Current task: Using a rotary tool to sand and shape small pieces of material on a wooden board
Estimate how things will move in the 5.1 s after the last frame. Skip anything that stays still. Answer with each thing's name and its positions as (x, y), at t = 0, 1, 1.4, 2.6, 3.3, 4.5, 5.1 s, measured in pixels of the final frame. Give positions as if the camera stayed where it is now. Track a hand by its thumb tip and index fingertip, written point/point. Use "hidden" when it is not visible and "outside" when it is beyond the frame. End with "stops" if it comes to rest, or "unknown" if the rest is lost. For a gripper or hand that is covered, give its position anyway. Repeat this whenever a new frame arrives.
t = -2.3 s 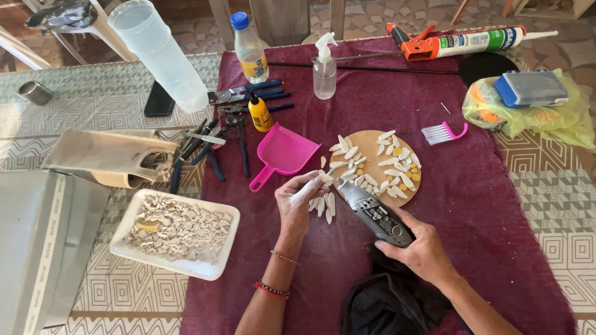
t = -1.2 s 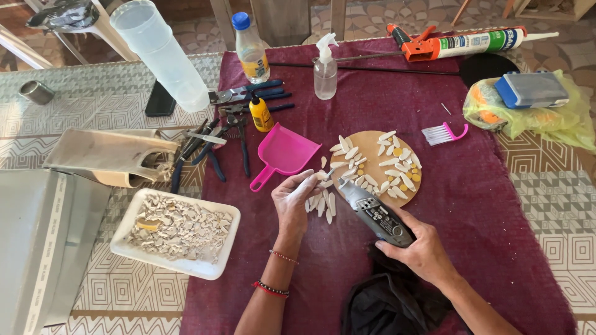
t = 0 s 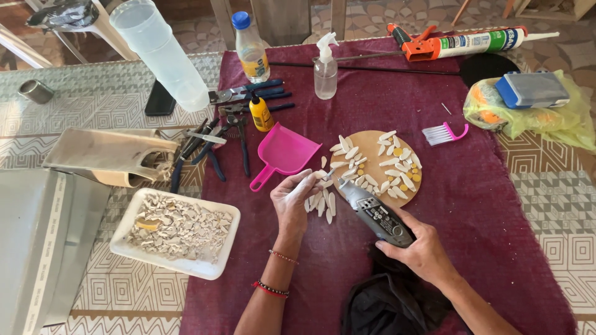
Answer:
left hand: (313, 175)/(311, 171) (315, 177)/(313, 172) (313, 175)/(312, 172) (327, 184)/(324, 178) stops

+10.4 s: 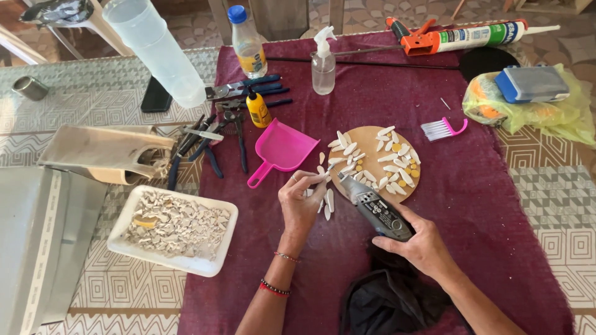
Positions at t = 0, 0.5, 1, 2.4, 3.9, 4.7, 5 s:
right hand: (374, 242)/(381, 194) (376, 238)/(383, 194) (375, 240)/(381, 195) (374, 244)/(378, 204) (377, 241)/(381, 196) (374, 245)/(378, 206) (375, 245)/(377, 206)

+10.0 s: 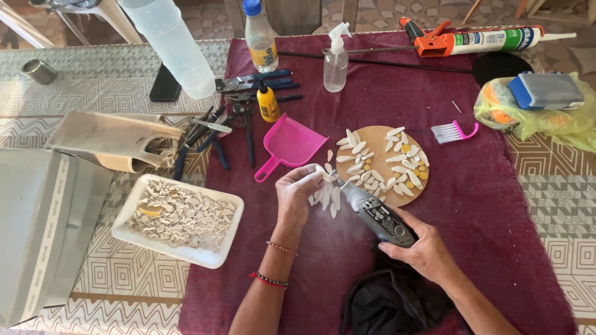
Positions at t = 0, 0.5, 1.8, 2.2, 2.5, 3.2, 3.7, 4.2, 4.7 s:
left hand: (322, 173)/(318, 168) (315, 170)/(312, 166) (325, 174)/(325, 171) (322, 173)/(321, 170) (320, 173)/(320, 169) (317, 171)/(317, 168) (319, 172)/(321, 169) (329, 178)/(330, 180) (324, 174)/(323, 175)

